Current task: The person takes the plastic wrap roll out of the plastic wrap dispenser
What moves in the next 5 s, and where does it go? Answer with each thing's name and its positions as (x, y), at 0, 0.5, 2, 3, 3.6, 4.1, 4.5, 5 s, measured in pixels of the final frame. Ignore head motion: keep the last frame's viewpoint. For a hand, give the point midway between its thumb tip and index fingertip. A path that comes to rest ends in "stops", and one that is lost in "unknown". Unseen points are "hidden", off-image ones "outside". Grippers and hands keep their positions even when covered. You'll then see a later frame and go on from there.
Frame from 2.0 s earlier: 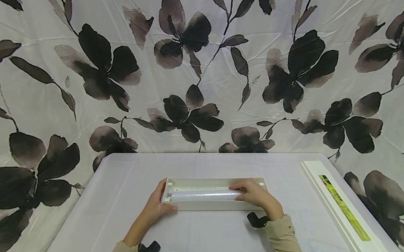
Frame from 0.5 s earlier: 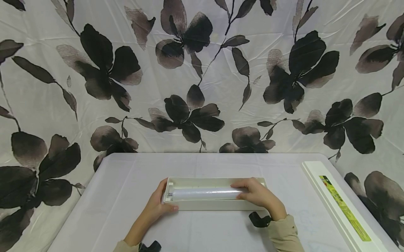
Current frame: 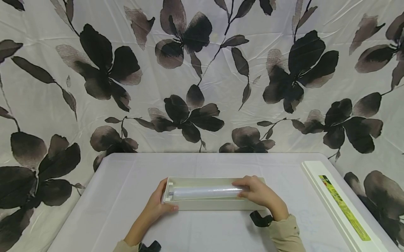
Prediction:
clear plastic wrap roll: (215, 191) (216, 189) (228, 175) (244, 169) (252, 164) (258, 159) (261, 158) (267, 157)
right hand: (230, 188) (230, 187) (241, 179) (255, 176) (263, 172) (267, 168) (269, 168) (276, 170)

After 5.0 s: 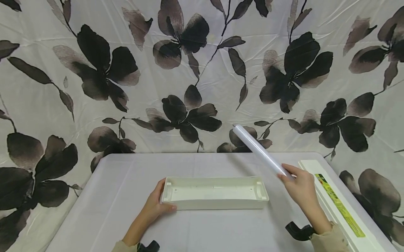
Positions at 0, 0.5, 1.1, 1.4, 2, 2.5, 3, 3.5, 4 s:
clear plastic wrap roll: (264, 156) (280, 163) (295, 175) (301, 182) (310, 196) (311, 199) stops
right hand: (274, 169) (288, 178) (303, 192) (310, 200) (315, 216) (315, 220) (314, 220) stops

